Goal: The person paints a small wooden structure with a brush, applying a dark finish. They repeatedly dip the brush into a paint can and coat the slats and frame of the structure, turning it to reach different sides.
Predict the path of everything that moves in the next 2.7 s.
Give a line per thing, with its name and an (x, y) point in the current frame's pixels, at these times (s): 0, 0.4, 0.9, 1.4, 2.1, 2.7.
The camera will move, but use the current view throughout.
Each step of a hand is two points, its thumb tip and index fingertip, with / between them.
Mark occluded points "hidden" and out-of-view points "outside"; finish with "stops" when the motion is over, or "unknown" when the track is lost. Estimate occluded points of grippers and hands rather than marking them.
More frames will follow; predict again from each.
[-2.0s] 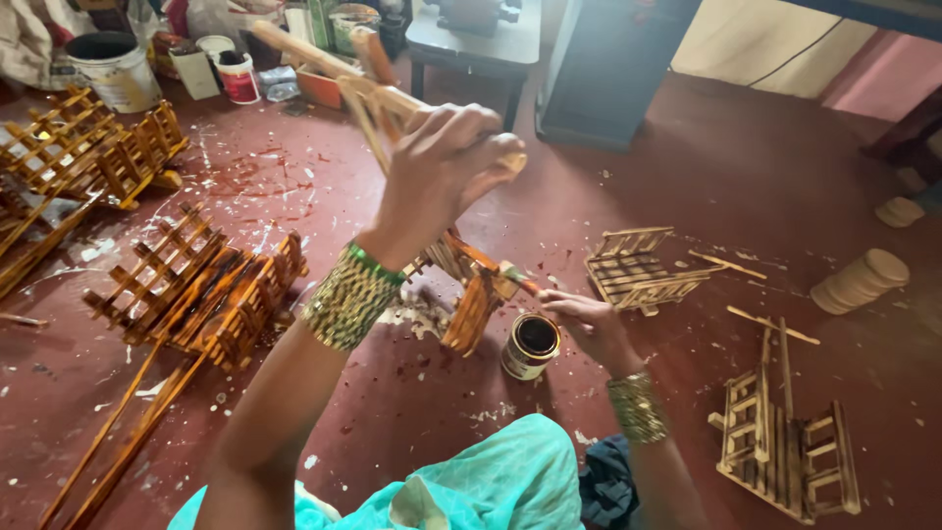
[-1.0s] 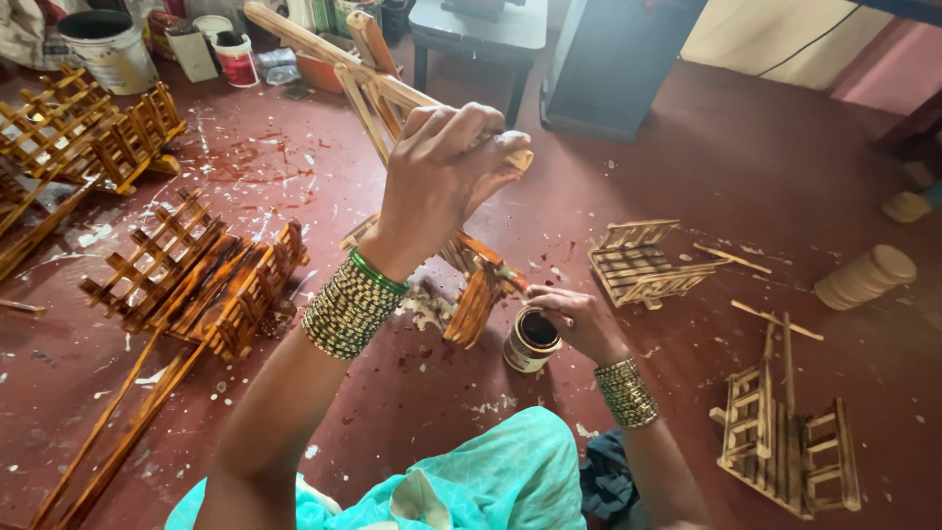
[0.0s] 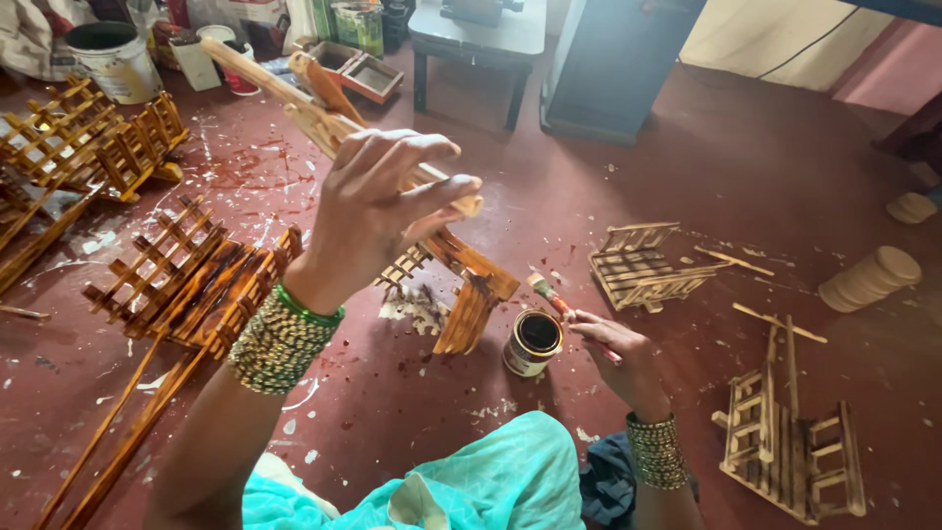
small wooden model cart: (446, 250) (424, 264) (394, 282) (394, 294) (395, 290) (393, 311)
red-handled paintbrush: (564, 308) (556, 314) (533, 304) (523, 294) (528, 300) (394, 268)
left hand: (458, 213)/(468, 182) (362, 302)/(374, 283) (278, 448)/(307, 411) outside/(247, 503) (264, 504)/(284, 463) outside
right hand: (584, 338)/(574, 324) (576, 348)/(568, 332) (556, 338)/(550, 321) (541, 324)/(537, 306) (550, 326)/(551, 309) (418, 279)/(406, 265)

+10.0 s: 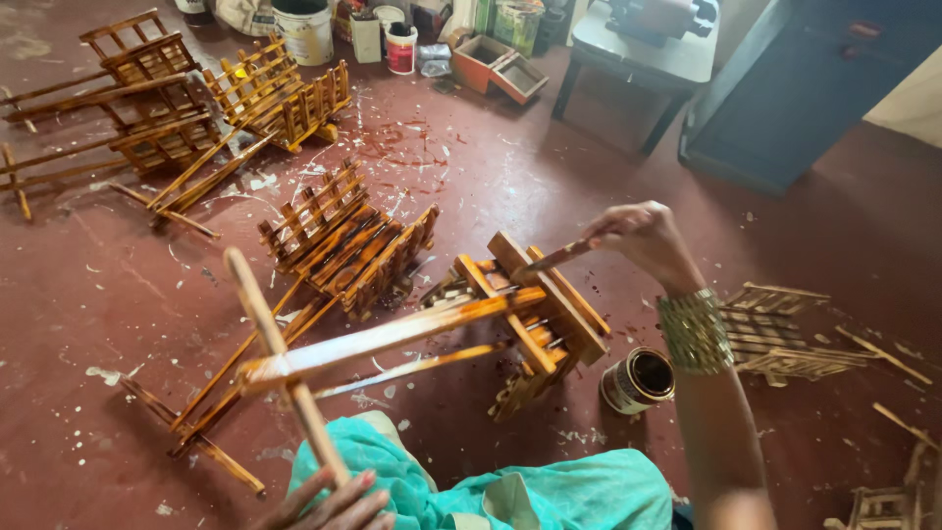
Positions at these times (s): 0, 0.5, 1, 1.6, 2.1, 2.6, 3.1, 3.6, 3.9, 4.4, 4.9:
small wooden model cart: (500, 309) (537, 285) (545, 230) (558, 230) (557, 225) stops
red-handled paintbrush: (571, 250) (669, 310) (628, 348) (577, 316) (578, 305) (524, 218) (592, 280) (669, 350) (647, 336) (651, 318) (682, 326)
left hand: (356, 518)/(390, 506) (532, 352)/(570, 323) (736, 188)/(722, 197) (775, 174)/(763, 187) (770, 173)/(755, 188) (757, 184)/(743, 190) (753, 188)/(741, 199) (763, 179)/(749, 187) (765, 166)/(752, 178) (766, 166)/(758, 175) (766, 169)/(759, 175)
right hand: (594, 237)/(590, 230) (707, 340)/(703, 317) (649, 392)/(652, 374) (566, 328)/(568, 304) (567, 309)/(572, 296) (511, 278)/(512, 261) (496, 262)/(497, 245) (678, 391)/(688, 376) (659, 366)/(667, 356) (664, 342)/(670, 331) (690, 346)/(698, 337)

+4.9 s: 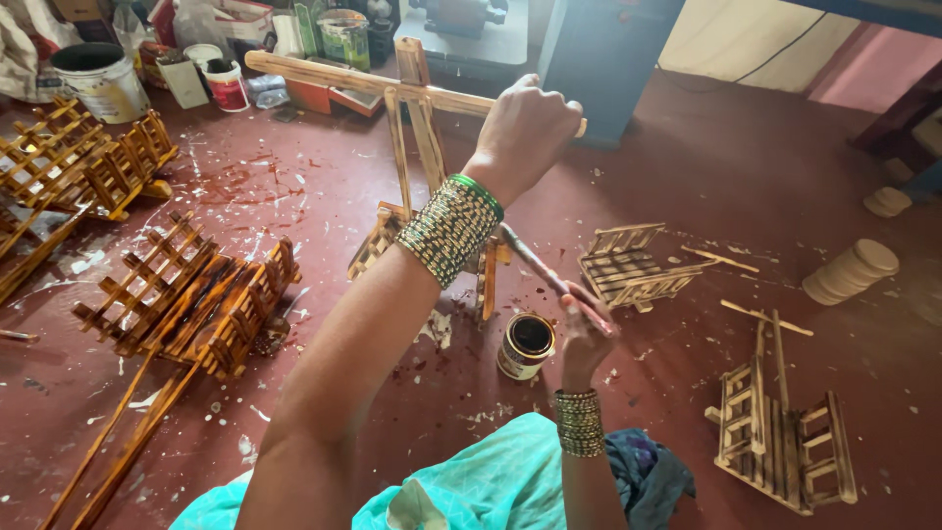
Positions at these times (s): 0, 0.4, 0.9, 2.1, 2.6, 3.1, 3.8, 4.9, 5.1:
small wooden model cart: (405, 215) (404, 215) (423, 224) (402, 216) stops
red-handled paintbrush: (556, 283) (538, 279) (525, 255) (542, 250) (537, 261) (540, 263) (541, 280) (520, 280) (533, 273)
left hand: (564, 122)/(561, 129) (563, 122)/(563, 129) (583, 124)/(583, 137) (558, 116)/(559, 122) (556, 118)/(556, 126) (558, 118)/(559, 127) (557, 113)/(561, 118) (561, 108)/(563, 114) (566, 106)/(568, 112)
right hand: (568, 299)/(573, 288) (541, 305)/(542, 289) (541, 269)/(521, 262) (558, 255)/(560, 246) (545, 276)/(544, 262) (548, 283)/(547, 267) (548, 291)/(553, 281) (525, 295)/(521, 277) (538, 294)/(540, 280)

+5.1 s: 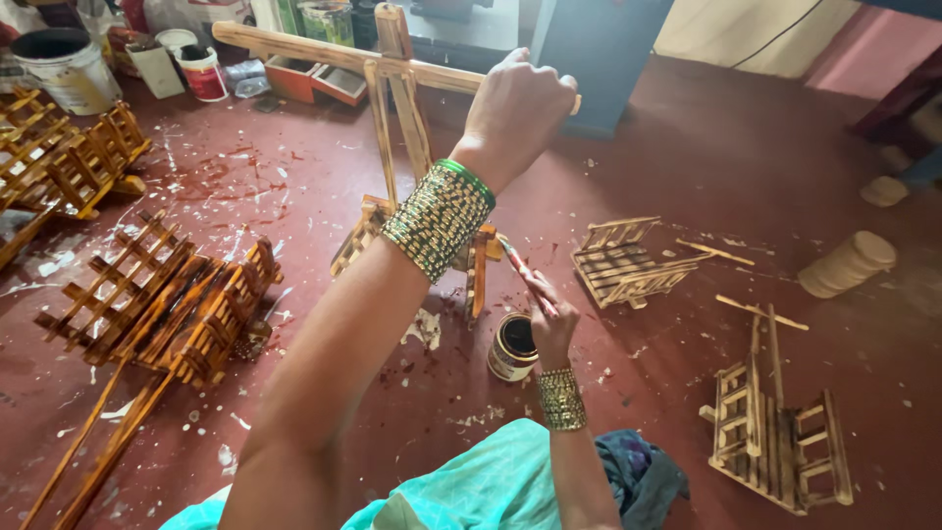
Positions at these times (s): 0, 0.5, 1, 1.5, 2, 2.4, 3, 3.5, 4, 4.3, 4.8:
small wooden model cart: (387, 208) (383, 211) (376, 223) (422, 218) (425, 222) (423, 221) (430, 227) (432, 229) (430, 245) (429, 254) (424, 259)
red-handled paintbrush: (524, 271) (544, 300) (544, 291) (541, 287) (526, 285) (520, 295) (519, 301) (529, 286) (546, 265) (537, 258) (437, 342)
left hand: (556, 98)/(558, 103) (551, 111)/(548, 117) (538, 88)/(542, 94) (584, 95)/(579, 93) (587, 121)/(605, 71) (580, 113)/(601, 61) (297, 150)/(306, 128) (340, 139)/(343, 107) (415, 115)/(410, 87) (372, 93)/(360, 73) (373, 89)/(360, 75)
right hand: (530, 292)/(531, 277) (544, 310)/(544, 297) (558, 309)/(561, 298) (549, 306)/(553, 289) (529, 299)/(532, 283) (513, 305)/(518, 287) (512, 308)/(516, 289) (525, 302)/(530, 284) (542, 274)/(546, 254) (543, 281)/(550, 264) (462, 394)/(459, 374)

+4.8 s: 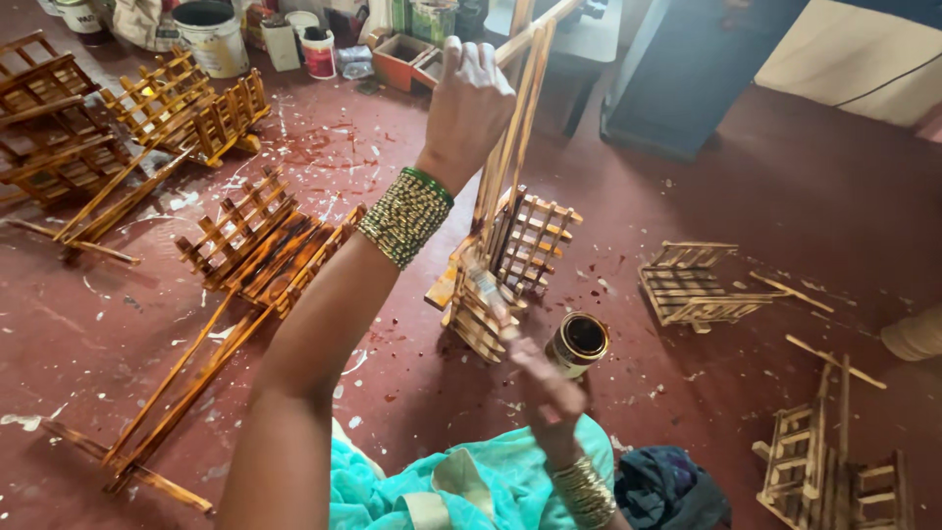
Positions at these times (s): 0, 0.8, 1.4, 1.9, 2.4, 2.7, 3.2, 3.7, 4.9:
small wooden model cart: (493, 247) (497, 251) (496, 249) (493, 246) (477, 245) (451, 244) (463, 250) (457, 249) (467, 254)
red-handled paintbrush: (505, 321) (443, 346) (497, 355) (643, 374) (595, 344) (610, 337) (634, 350) (617, 363) (640, 375)
left hand: (490, 83)/(480, 70) (504, 96)/(494, 77) (506, 104)/(496, 84) (459, 102)/(473, 79) (435, 132)/(445, 111) (462, 111)/(463, 93) (529, 93)/(519, 92) (514, 102)/(506, 98) (521, 93)/(521, 85)
right hand: (520, 372)/(521, 353) (440, 371)/(441, 354) (502, 375)/(496, 358) (654, 389)/(659, 378) (583, 337)/(585, 328) (603, 335)/(607, 325) (641, 359)/(646, 347) (626, 372)/(631, 364) (664, 381)/(666, 379)

